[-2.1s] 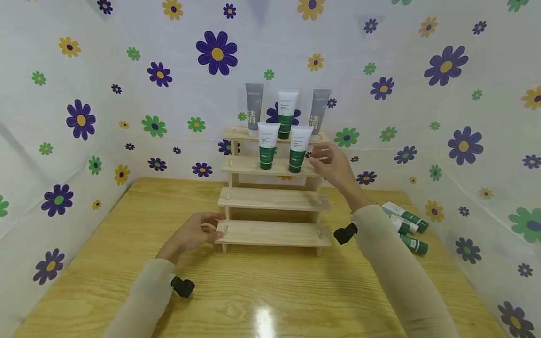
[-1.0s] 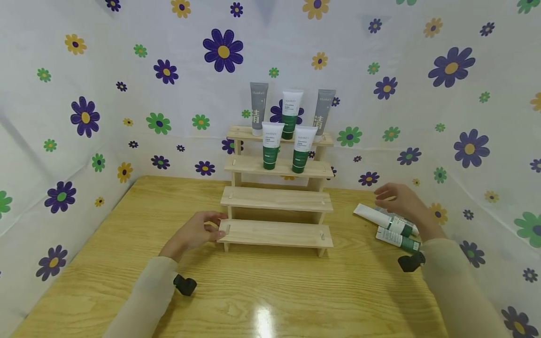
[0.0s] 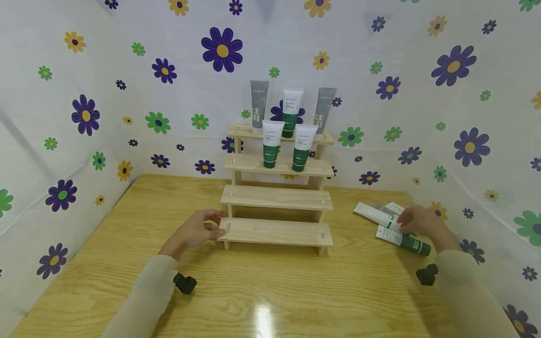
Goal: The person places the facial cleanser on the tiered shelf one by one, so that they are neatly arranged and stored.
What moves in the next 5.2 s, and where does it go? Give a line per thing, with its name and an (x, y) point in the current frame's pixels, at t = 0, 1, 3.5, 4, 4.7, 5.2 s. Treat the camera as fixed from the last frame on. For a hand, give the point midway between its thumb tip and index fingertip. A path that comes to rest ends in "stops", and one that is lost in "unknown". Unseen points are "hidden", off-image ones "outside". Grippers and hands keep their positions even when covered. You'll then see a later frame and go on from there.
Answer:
white and green cleanser tube: (403, 240) (403, 240) hidden hidden (387, 227) (374, 217)
right hand: (397, 225) (397, 236) unknown

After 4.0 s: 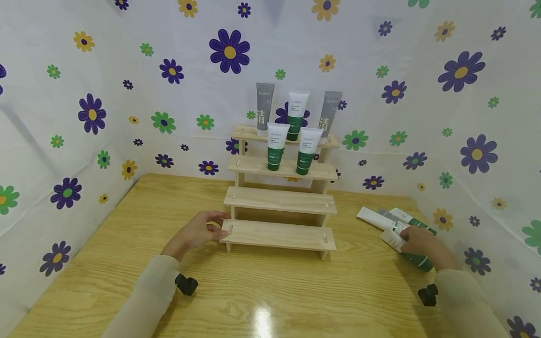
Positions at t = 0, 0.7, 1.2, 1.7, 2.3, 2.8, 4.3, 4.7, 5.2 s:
white and green cleanser tube: hidden (392, 232) (379, 221) (369, 215) (365, 213) (360, 209) (319, 189) (307, 184) (296, 180)

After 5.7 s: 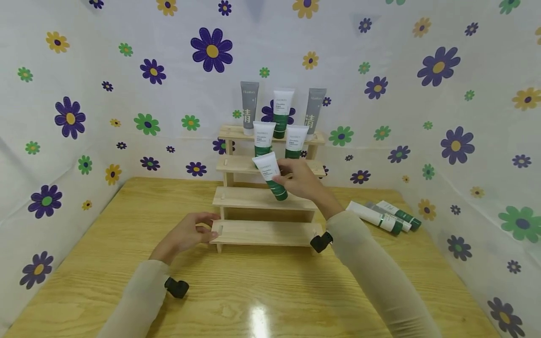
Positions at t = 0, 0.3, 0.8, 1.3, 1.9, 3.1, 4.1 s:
white and green cleanser tube: (271, 177) (265, 177) (255, 177) (248, 178) stops
right hand: (273, 173) (266, 173) (258, 172) (252, 173) (250, 175) (250, 176) (252, 179)

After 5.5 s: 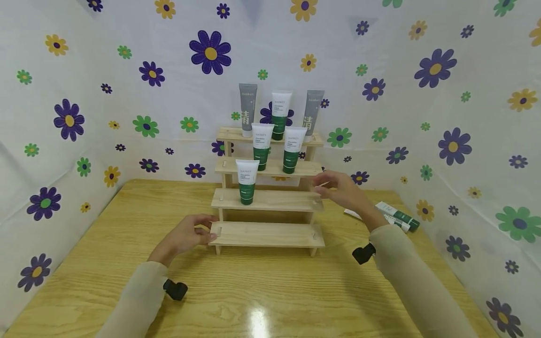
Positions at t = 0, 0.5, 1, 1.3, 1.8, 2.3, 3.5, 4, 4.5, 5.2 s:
tall white tube with green cap: (354, 215) (354, 215) (354, 215) (354, 215) (368, 218) (369, 218) (366, 222) (364, 216) (356, 202) (333, 188)
right hand: (314, 185) (344, 189) (358, 200) (368, 205) (370, 215) (370, 215) (365, 222) (361, 216) (352, 199) (335, 185)

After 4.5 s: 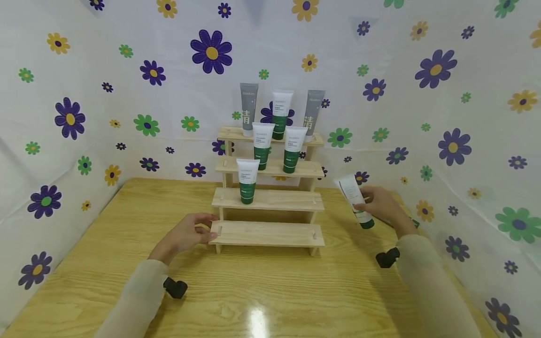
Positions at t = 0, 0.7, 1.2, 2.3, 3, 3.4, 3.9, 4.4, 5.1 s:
tall white tube with green cap: (357, 202) (337, 187) (319, 179) (286, 176) (280, 178) stops
right hand: (352, 199) (335, 185) (318, 176) (286, 174) (279, 177) (279, 177) (279, 177) (280, 177) (336, 185)

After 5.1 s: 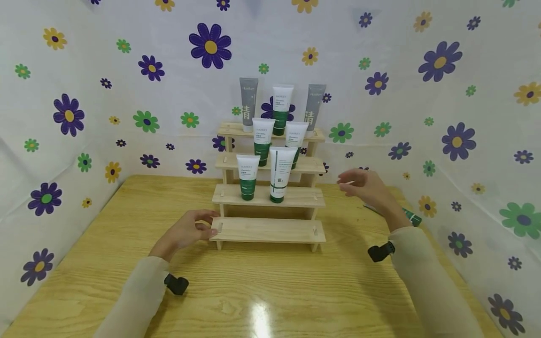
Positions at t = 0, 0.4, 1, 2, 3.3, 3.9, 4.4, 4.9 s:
gray cleanser tube: (389, 214) (389, 214) (389, 214) (383, 215) (357, 186) (339, 176) (332, 171) (322, 170)
right hand: (338, 182) (368, 191) (385, 202) (391, 215) (358, 194) (341, 184) (331, 180) (322, 179)

